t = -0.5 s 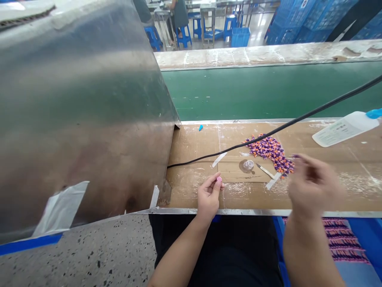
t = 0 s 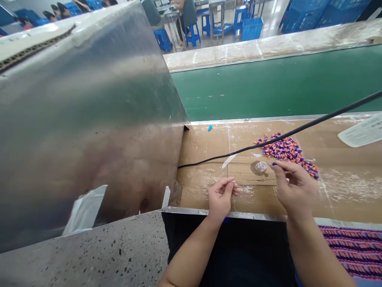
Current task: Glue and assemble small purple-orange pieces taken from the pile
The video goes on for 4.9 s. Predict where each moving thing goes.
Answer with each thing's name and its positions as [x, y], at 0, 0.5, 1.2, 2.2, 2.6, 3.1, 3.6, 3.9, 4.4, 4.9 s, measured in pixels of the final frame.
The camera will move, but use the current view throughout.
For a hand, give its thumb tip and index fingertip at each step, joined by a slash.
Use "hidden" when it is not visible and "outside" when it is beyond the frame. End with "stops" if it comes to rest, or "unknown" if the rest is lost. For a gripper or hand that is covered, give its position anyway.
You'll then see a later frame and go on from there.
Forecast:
small purple-orange piece: [274, 164] [243, 186] [238, 186] [233, 184] [234, 186] [237, 184] [237, 185] [236, 185] [231, 187] [249, 188]
small pink piece: [235, 185] [235, 184] [234, 185] [229, 183] [231, 184] [234, 183] [234, 184] [233, 184] [229, 186] [245, 187]
left hand: [232, 181]/[234, 180] [236, 182]/[235, 181] [231, 184]/[230, 183] [229, 185]/[229, 184] [230, 187]/[231, 185] [230, 192]/[232, 185] [229, 194]/[231, 185] [230, 194]/[230, 185] [228, 187]/[228, 193] [220, 183]/[225, 175]
right hand: [273, 167]/[271, 165] [246, 186]/[242, 186] [241, 188]/[237, 187] [235, 187]/[230, 186] [236, 188]/[231, 188] [239, 187]/[234, 188] [238, 188]/[234, 188] [237, 187]/[235, 188] [232, 190]/[231, 191] [250, 190]/[245, 190]

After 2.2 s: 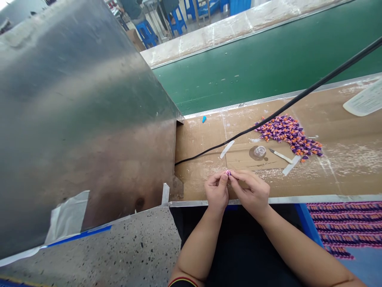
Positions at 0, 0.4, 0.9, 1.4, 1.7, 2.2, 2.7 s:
small purple-orange piece: [229, 173] [231, 174] [233, 172] [233, 173] [232, 173] [228, 176] [247, 174]
small pink piece: [227, 172] [229, 173] [231, 172] [231, 172] [230, 173] [227, 175] [243, 174]
left hand: [226, 174]/[227, 173] [227, 176]/[230, 174] [228, 181]/[230, 174] [227, 183]/[229, 174] [227, 182]/[228, 174] [225, 176]/[226, 182] [217, 174]/[223, 164]
right hand: [232, 175]/[227, 175] [233, 176]/[228, 177] [236, 175]/[231, 177] [235, 176]/[230, 177] [234, 175]/[232, 177] [230, 179]/[228, 180] [248, 176]/[243, 177]

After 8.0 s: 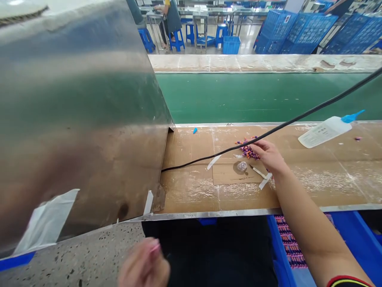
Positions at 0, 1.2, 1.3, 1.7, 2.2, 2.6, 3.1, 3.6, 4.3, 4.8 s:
small purple-orange piece: hidden [272, 162] [292, 177] [257, 168] [219, 183] [216, 183] [217, 183] [218, 182] [224, 184] [224, 184]
small pink piece: [155, 248] [221, 186] [222, 186] [220, 188] [213, 182] [213, 182] [215, 182] [216, 182] [221, 182] [220, 183]
left hand: [169, 239]/[164, 242] [221, 185]/[222, 184] [222, 186]/[222, 185] [217, 183]/[216, 186] [211, 183]/[211, 185] [212, 183]/[212, 186] [215, 184]/[213, 185] [217, 186]/[215, 186] [216, 198]/[219, 185] [214, 202]/[216, 188]
right hand: [248, 145]/[245, 144] [270, 168]/[270, 162] [276, 171]/[278, 165] [257, 173]/[255, 170] [221, 185]/[218, 185] [219, 185]/[217, 184] [220, 185]/[217, 185] [221, 185]/[219, 185] [226, 185]/[223, 187] [226, 184]/[223, 186]

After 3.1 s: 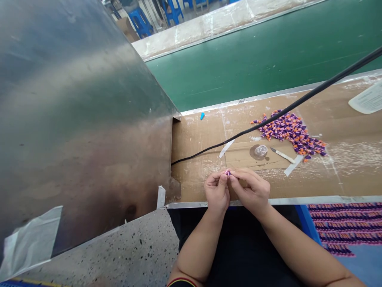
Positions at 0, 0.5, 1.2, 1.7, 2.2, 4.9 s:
left hand: [225, 175]/[225, 175] [228, 177]/[227, 176] [227, 190]/[231, 175] [226, 194]/[228, 178] [226, 194]/[231, 177] unknown
right hand: [232, 175]/[228, 176] [233, 175]/[230, 176] [238, 175]/[235, 178] [239, 174]/[234, 177] [238, 175]/[235, 178] outside

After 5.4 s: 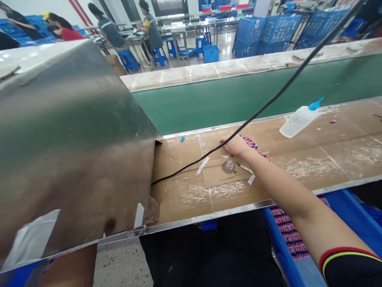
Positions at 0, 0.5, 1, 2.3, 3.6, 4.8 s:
small purple-orange piece: hidden [233, 156] [230, 160] [239, 160] [213, 183] [205, 187]
small pink piece: hidden hidden [202, 203] [202, 188] [208, 187] [202, 186]
right hand: [223, 143]/[220, 145] [232, 153]/[232, 155] [232, 161]/[231, 163] [238, 164]/[238, 164] [210, 188]/[212, 183] [207, 191]/[204, 190]

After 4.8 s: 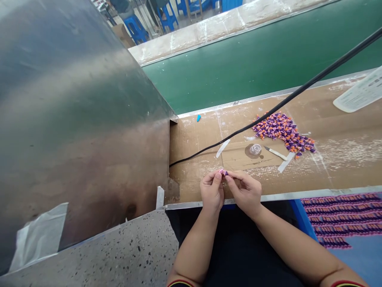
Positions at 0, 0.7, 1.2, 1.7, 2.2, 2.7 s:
small purple-orange piece: [226, 173] [225, 172] [227, 173] [231, 173] [231, 174] [242, 172]
small pink piece: [221, 171] [223, 172] [225, 172] [228, 172] [229, 173] [237, 172]
left hand: [220, 173]/[221, 173] [222, 174]/[223, 172] [224, 177]/[226, 174] [219, 181]/[228, 175] [219, 181]/[227, 174] [216, 177]/[222, 168]
right hand: [227, 177]/[225, 176] [228, 176]/[225, 175] [231, 176]/[228, 177] [233, 176]/[230, 177] [233, 176]/[229, 177] [243, 175]/[238, 173]

